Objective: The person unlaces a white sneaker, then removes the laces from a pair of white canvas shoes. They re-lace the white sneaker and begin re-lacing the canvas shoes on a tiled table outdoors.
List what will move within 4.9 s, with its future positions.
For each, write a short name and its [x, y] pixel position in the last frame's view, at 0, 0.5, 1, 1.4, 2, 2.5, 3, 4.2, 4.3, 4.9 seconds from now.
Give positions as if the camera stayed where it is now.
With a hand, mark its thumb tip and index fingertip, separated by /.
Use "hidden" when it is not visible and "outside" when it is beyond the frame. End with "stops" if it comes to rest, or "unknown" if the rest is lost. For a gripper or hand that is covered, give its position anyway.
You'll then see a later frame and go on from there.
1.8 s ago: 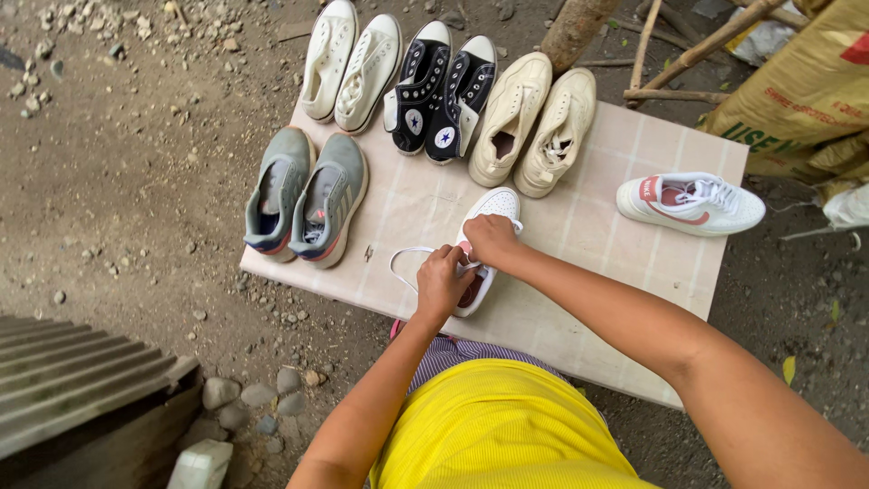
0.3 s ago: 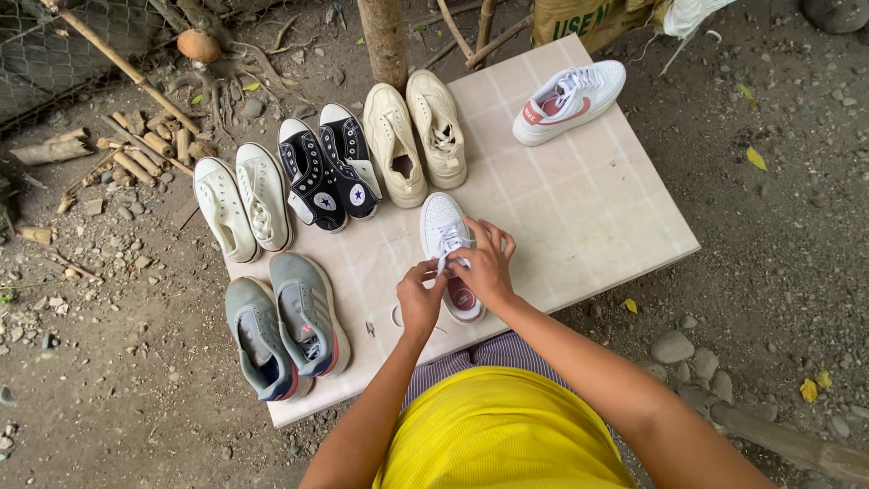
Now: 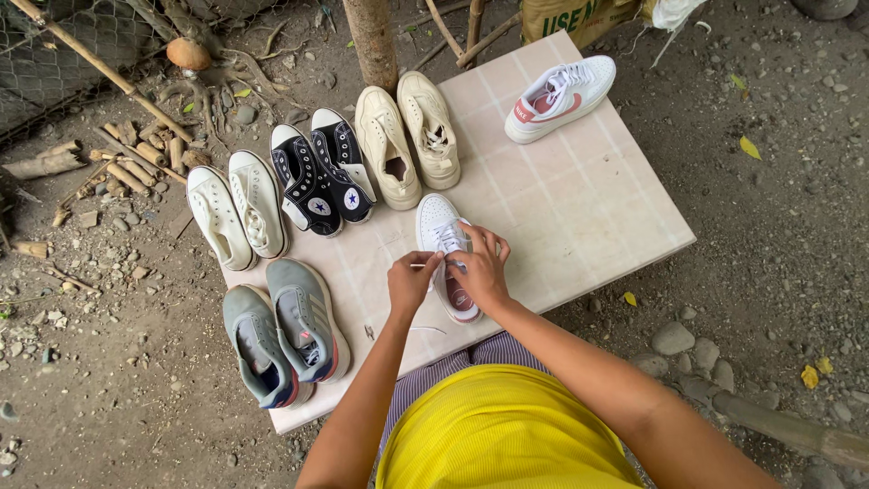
left hand: [440, 256]/[432, 258] [433, 259]/[430, 261] [439, 261]/[434, 263] [445, 265]/[426, 262] [453, 275]/[437, 255] [432, 255]/[431, 269] [429, 254]/[429, 254] [429, 264]/[434, 264] [427, 265]/[433, 263] [435, 257]/[429, 250]
right hand: [452, 270]/[451, 261] [452, 272]/[452, 263] [454, 271]/[452, 261] [456, 267]/[455, 263] [510, 278]/[512, 279] [485, 271]/[485, 273] [468, 284]/[475, 278] [506, 299]/[510, 301] [510, 293]/[514, 296] [458, 245]/[458, 240]

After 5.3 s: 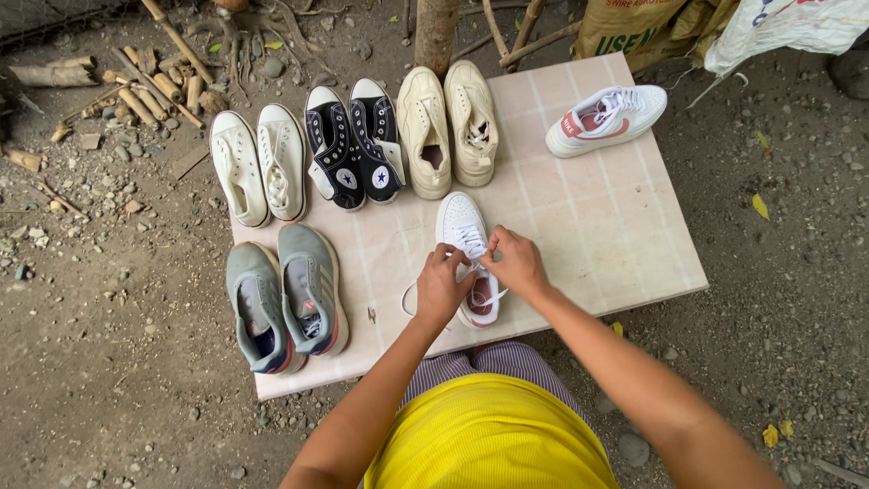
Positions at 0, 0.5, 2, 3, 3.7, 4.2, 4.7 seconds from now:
left hand: [472, 277]/[464, 266] [471, 273]/[464, 263] [480, 284]/[476, 272] [480, 278]/[476, 264] [479, 275]/[472, 269] [454, 269]/[454, 273] [424, 264]/[430, 275]
right hand: [485, 252]/[496, 245] [491, 263]/[497, 257] [497, 271]/[496, 261] [498, 264]/[499, 255] [488, 259]/[496, 263] [479, 270]/[488, 267] [538, 266]/[525, 267]

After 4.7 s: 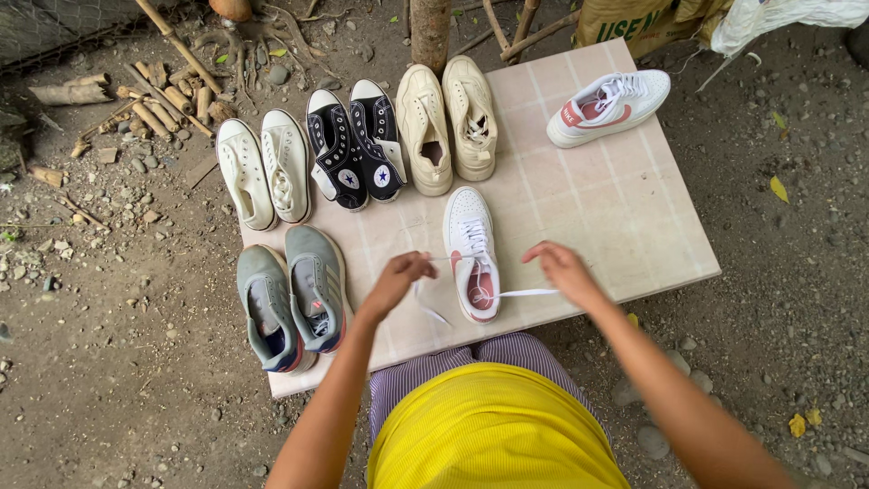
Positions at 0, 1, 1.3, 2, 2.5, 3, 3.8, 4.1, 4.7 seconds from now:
white sneaker with pink swoosh: [472, 253] [472, 253] [486, 262] [491, 269] [527, 263] [527, 263] [497, 261] [488, 265] [484, 263]
white shoelace: [477, 253] [494, 264] [521, 256] [521, 270] [514, 255] [521, 257] [497, 249] [491, 253] [488, 255]
left hand: [427, 259]/[434, 271] [409, 277]/[403, 255] [512, 267]/[511, 254] [494, 274]/[497, 270] [631, 235]/[609, 248] [625, 245]/[607, 252] [493, 283]/[494, 272] stops
right hand: [541, 257]/[528, 259] [597, 210]/[577, 214] [595, 243]/[598, 224] [634, 266]/[639, 262] [645, 245]/[640, 241] [650, 253]/[649, 237] [515, 266]/[520, 263] [505, 267]/[512, 267] [505, 269]/[511, 273]

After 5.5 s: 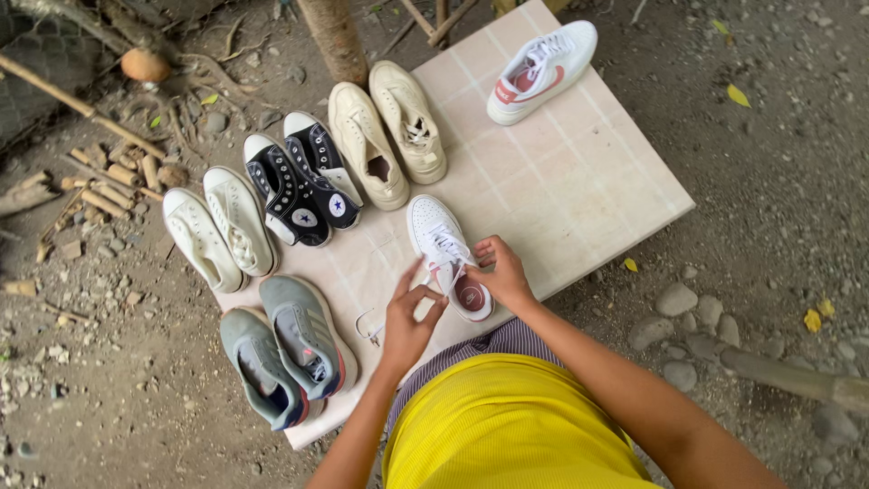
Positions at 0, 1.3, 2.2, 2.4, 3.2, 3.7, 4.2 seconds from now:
white shoelace: [448, 251] [445, 257] [383, 347] [352, 378] [356, 436] [382, 337] [433, 261]
left hand: [443, 303]/[441, 301] [442, 271]/[431, 266] [332, 416]/[320, 404] [312, 437]/[300, 424] outside [312, 399]/[306, 392] [398, 261]/[392, 259]
right hand: [466, 268]/[480, 246] [465, 276]/[469, 252] [422, 311]/[418, 308] [388, 348]/[384, 346] outside [315, 388]/[316, 376] [396, 256]/[382, 235]

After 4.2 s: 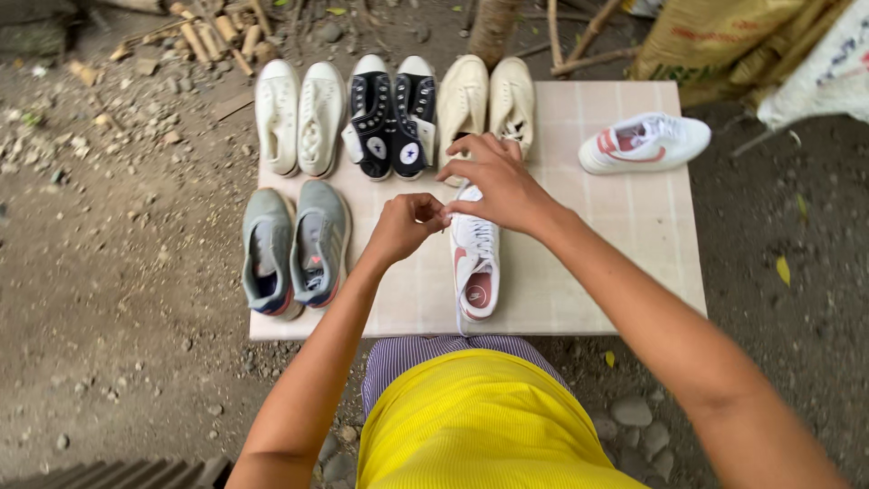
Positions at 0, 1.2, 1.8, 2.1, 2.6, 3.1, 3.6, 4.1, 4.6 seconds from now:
white shoelace: [478, 238] [477, 247] [475, 250] [475, 249] [475, 254] [486, 263] stops
left hand: [444, 223]/[439, 219] [473, 253]/[465, 253] [469, 256]/[463, 258] [472, 257]/[467, 260] [481, 267]/[467, 260] [481, 267]/[468, 256] [483, 268]/[468, 257] [484, 269]/[468, 253] [483, 267]/[468, 250]
right hand: [454, 212]/[452, 188] [482, 269]/[485, 259] [483, 269]/[487, 260] [484, 268]/[488, 260] [487, 271]/[489, 265] [570, 267]/[570, 270] [629, 288]/[629, 288] [502, 285]/[512, 283] [528, 289]/[536, 301]

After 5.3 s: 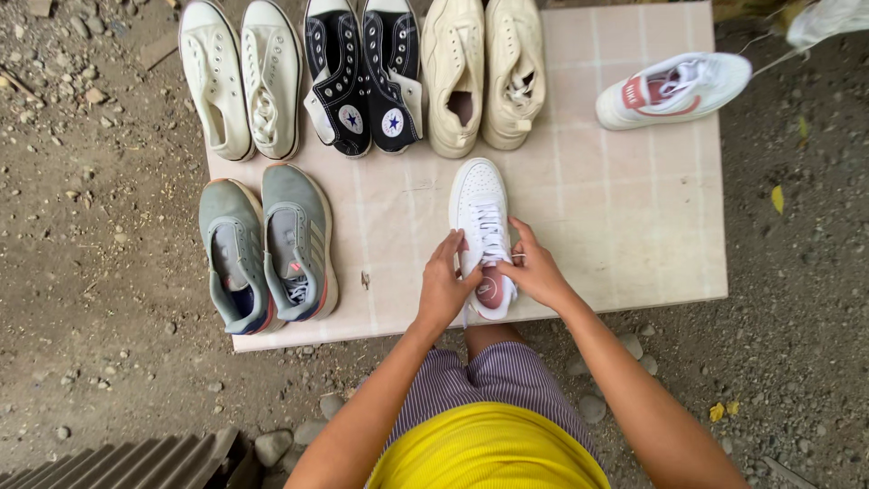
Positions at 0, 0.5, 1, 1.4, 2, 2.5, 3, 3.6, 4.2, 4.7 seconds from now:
white sneaker with pink swoosh: [483, 238] [482, 215] [492, 233] [503, 266] [499, 271] [499, 271] [491, 267] [489, 266] [491, 263] [512, 292]
white shoelace: [489, 238] [489, 238] [489, 238] [489, 238] [475, 253] [492, 258] [514, 290] [485, 271] [483, 247] [571, 185]
left hand: [477, 270]/[457, 231] [475, 262]/[461, 221] [484, 271]/[478, 228] [496, 296]/[475, 240] [443, 277]/[449, 279] [483, 317]/[506, 315] [484, 283]/[478, 274] [478, 283]/[479, 271] [491, 273]/[483, 258] [506, 281]/[505, 268]
right hand: [500, 267]/[512, 217] [501, 262]/[508, 210] [501, 270]/[513, 220] [507, 293]/[530, 245] [529, 295]/[529, 294] [541, 290]/[521, 306] [594, 335]/[583, 319] [498, 311]/[501, 308] [497, 307]/[495, 299] [515, 319]/[529, 301]

